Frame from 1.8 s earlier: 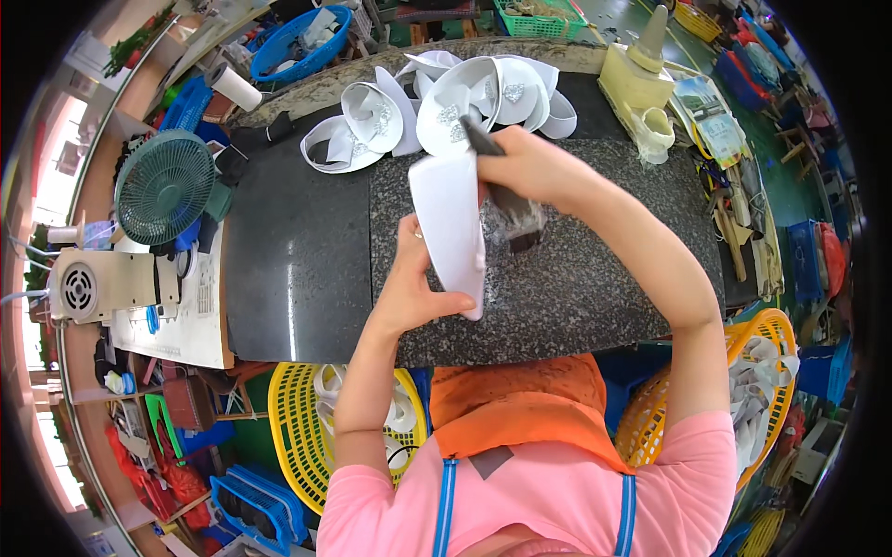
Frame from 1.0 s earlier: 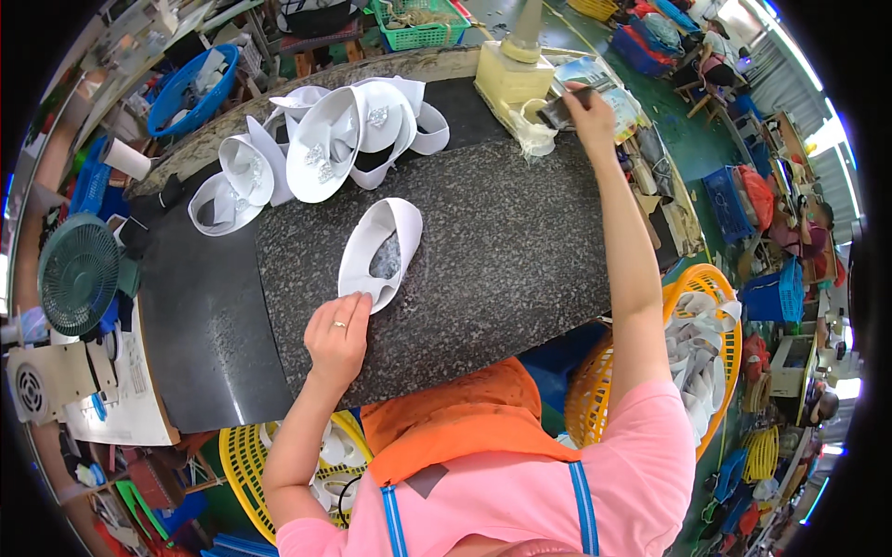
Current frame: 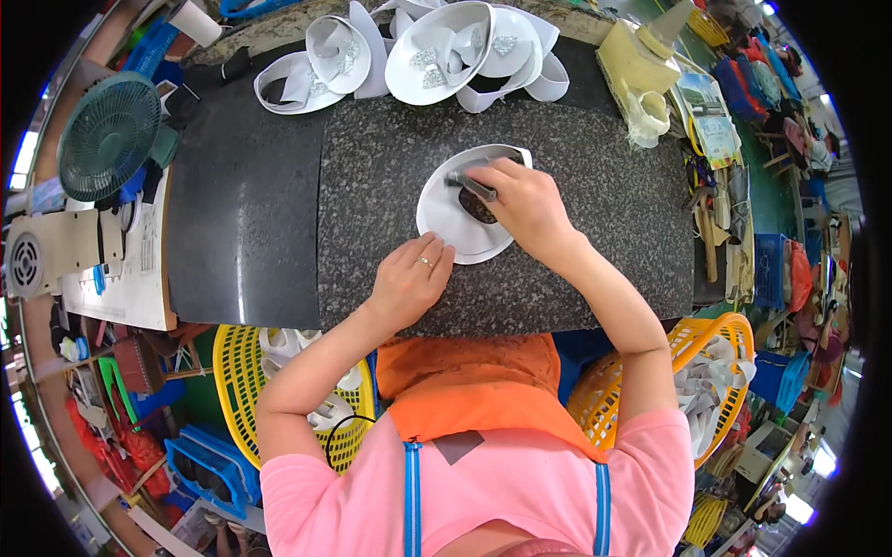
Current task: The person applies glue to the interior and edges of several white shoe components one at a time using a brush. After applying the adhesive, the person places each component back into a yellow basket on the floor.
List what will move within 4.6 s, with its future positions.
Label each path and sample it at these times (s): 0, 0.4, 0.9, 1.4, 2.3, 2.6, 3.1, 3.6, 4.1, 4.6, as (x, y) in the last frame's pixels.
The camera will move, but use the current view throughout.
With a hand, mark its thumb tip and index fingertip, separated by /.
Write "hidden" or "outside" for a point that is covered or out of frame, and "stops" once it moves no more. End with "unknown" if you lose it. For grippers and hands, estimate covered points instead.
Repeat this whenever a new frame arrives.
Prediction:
dark glue brush: (472, 185) (495, 237) (531, 180) (470, 236) (493, 186) (614, 189) (501, 189) (562, 192) (437, 172) (502, 206)
white shoe upper: (463, 205) (467, 203) (468, 202) (458, 190) (445, 173) (431, 118) (450, 208) (444, 183) (387, 198) (220, 355)
right hand: (485, 200)/(472, 184) (519, 233)/(495, 229) (545, 178)/(531, 164) (487, 240)/(476, 224) (501, 201)/(495, 181) (613, 195)/(629, 166) (503, 199)/(510, 179) (559, 186)/(560, 171) (445, 177)/(435, 152) (508, 204)/(501, 179)

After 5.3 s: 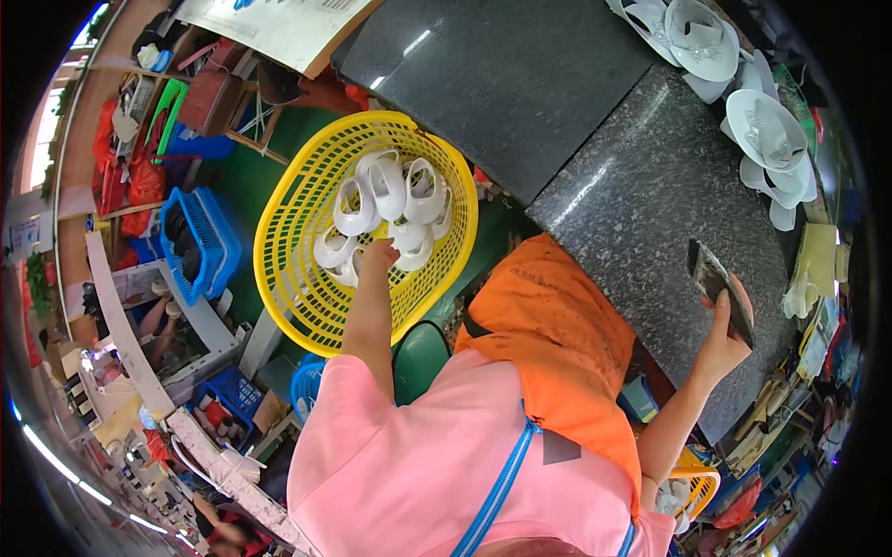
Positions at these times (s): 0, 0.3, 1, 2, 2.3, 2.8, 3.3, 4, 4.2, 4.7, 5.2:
dark glue brush: (721, 288) (720, 288) (774, 297) (782, 304) (696, 192) (690, 260) (681, 258) (734, 244) (692, 183) (706, 176) (773, 268)
white shoe upper: (644, 24) (644, 24) (601, 0) (679, 212) (672, 208) (675, 207) (672, 204) (694, 166) (691, 159) (703, 141) (683, 136)
left hand: (380, 228)/(379, 229) (411, 105)/(408, 96) (617, 20)/outside (630, 255)/(656, 240) (619, 257)/(638, 243) (616, 258)/(631, 246) (620, 256)/(632, 248) (639, 149)/(650, 142) (644, 136)/(655, 129) (728, 102)/(727, 100) (672, 80)/(680, 75)
right hand: (727, 292)/(733, 274) (720, 293)/(727, 278) (773, 301)/(779, 294) (788, 304)/(784, 288) (694, 213)/(693, 192) (700, 276)/(689, 256) (690, 261)/(683, 246) (732, 250)/(740, 231) (693, 200)/(693, 186) (706, 190)/(707, 176) (776, 270)/(786, 251)

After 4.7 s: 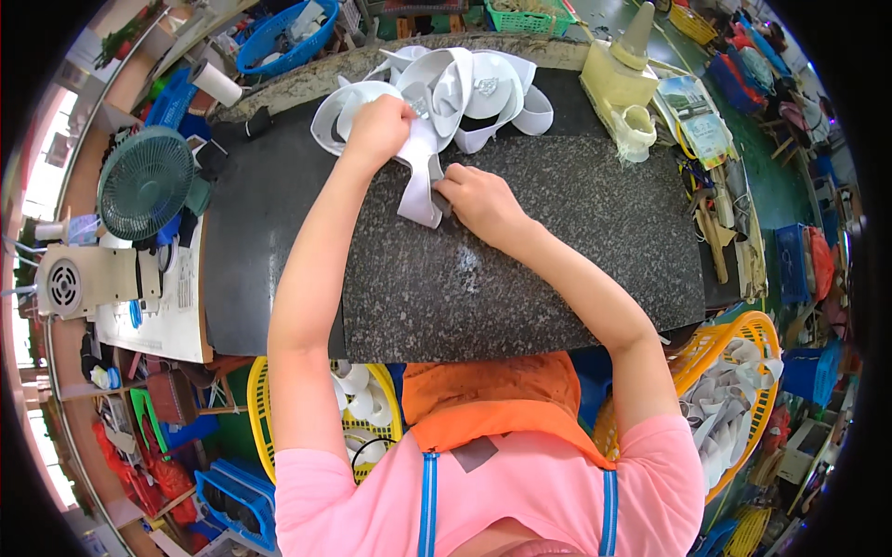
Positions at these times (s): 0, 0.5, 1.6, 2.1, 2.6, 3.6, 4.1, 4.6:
dark glue brush: (440, 192) (539, 181) (439, 215) (386, 211) (419, 225) (528, 263) (530, 267) (657, 140)
white shoe upper: (420, 170) (381, 206) (414, 252) (360, 258) (305, 308) (368, 411) hidden hidden
white shoe upper: (344, 116) (344, 116) (344, 116) (344, 116) (344, 116) (344, 116) (344, 116) (352, 134)
left hand: (403, 120)/(408, 114) (338, 185)/(346, 167) (439, 303)/(437, 288) (339, 291)/(335, 272) (278, 347)/(272, 328) (384, 417)/(388, 421) (291, 258)/(277, 253) (357, 125)/(344, 115)
right hand: (452, 200)/(442, 190) (539, 180)/(535, 151) (447, 225)/(446, 202) (388, 233)/(379, 220) (423, 234)/(406, 217) (530, 263)/(526, 235) (530, 270)/(525, 245) (645, 143)/(650, 141)

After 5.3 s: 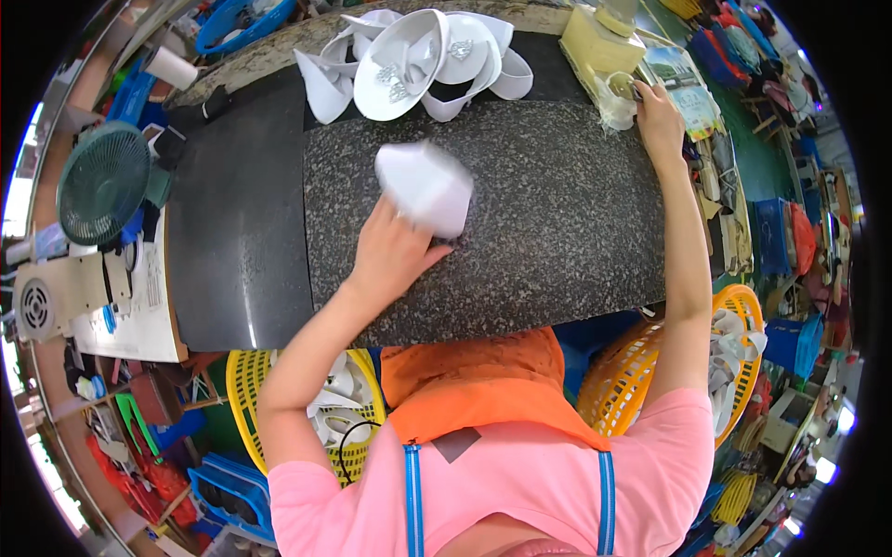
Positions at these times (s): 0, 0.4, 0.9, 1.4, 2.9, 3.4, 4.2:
dark glue brush: (631, 91) (638, 100) (629, 147) (462, 192) (454, 251) (477, 214) (478, 203)
white shoe upper: (424, 188) (441, 144) (464, 187) (458, 216) (460, 204) (455, 209) (435, 182)
left hand: (444, 243)/(443, 199) (421, 198)/(430, 173) (435, 251)/(445, 227) (434, 277)/(447, 251) (431, 273)/(435, 257) (436, 275)/(441, 254) (384, 182)/(393, 168)
right hand: (641, 102)/(635, 84) (648, 113)/(647, 92) (635, 141)/(617, 124) (467, 191)/(461, 173) (467, 240)/(455, 233) (492, 212)/(492, 214) (484, 212)/(474, 194)

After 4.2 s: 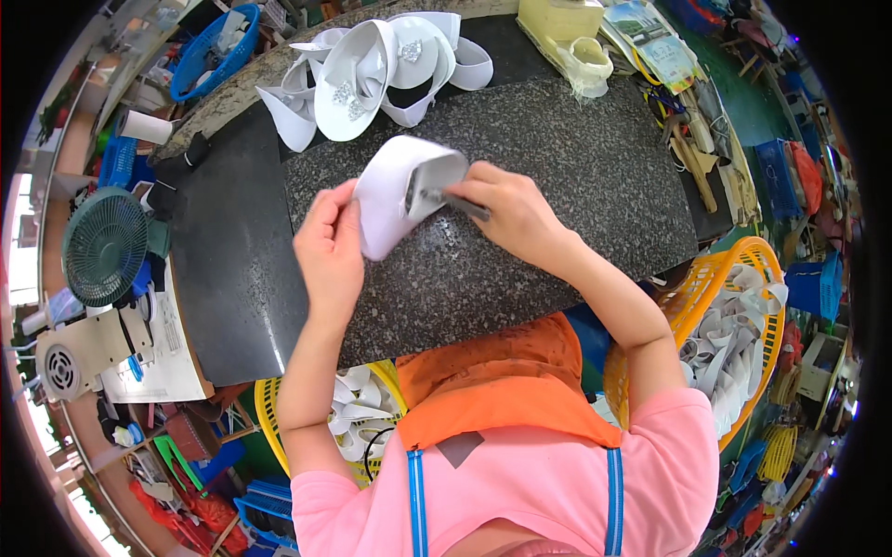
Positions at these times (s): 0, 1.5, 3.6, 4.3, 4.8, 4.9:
dark glue brush: (457, 202) (497, 220) (458, 245) (517, 230) (600, 50) (595, 50)
white shoe upper: (404, 192) (423, 234) (378, 383) hidden hidden hidden
white shoe upper: (354, 79) (354, 79) (354, 79) (354, 79) (315, 64) (314, 81)
white shoe upper: hidden hidden hidden hidden (324, 123) (333, 145)
left hand: (357, 201)/(364, 185) (433, 302)/(443, 279) (380, 399)/(378, 400) (343, 164)/(330, 113) (294, 128)/(302, 101) (295, 150)/(302, 122)
right hand: (466, 210)/(451, 194) (511, 209)/(501, 189) (480, 225)/(476, 212) (530, 226)/(525, 213) (602, 50)/(614, 53) (599, 53)/(608, 50)

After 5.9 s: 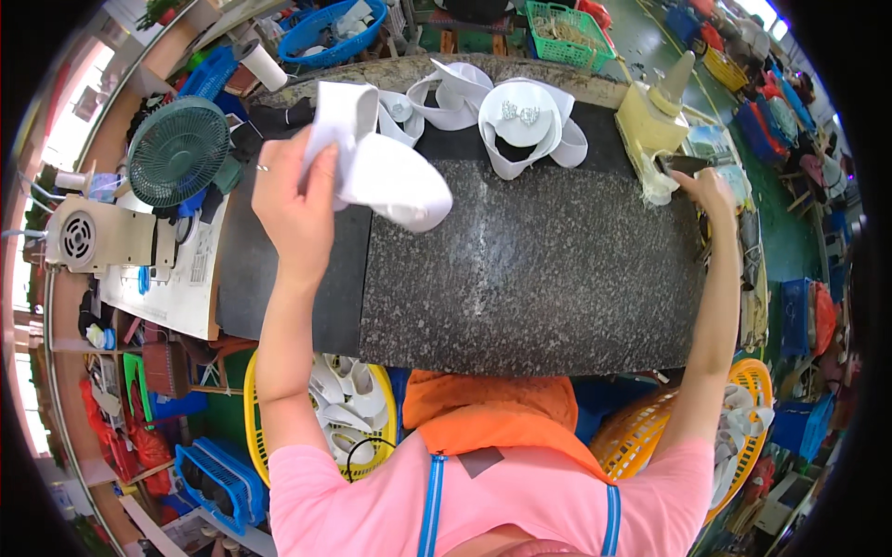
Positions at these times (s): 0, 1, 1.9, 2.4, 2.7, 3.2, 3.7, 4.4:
dark glue brush: (680, 166) (690, 166) (690, 166) (671, 163) (676, 176) (484, 252) (491, 287) (498, 274)
white shoe upper: (340, 132) (375, 176) (447, 171) (500, 205) (496, 243) (480, 255) stops
white shoe upper: (399, 182) hidden hidden (361, 224) stops
left hand: (330, 147)/(321, 128) (328, 164)/(336, 137) (415, 223)/(412, 178) (470, 250)/(490, 240) (470, 291)/(480, 279) (462, 311)/(471, 294) (459, 318)/(466, 301) (461, 316)/(463, 308)
right hand: (670, 164)/(690, 180) (579, 113)/(603, 68) (719, 159)/(708, 173) (679, 150)/(679, 147) (683, 182)/(688, 172) (494, 258)/(488, 244) (512, 289)/(492, 283) (511, 278)/(496, 273)

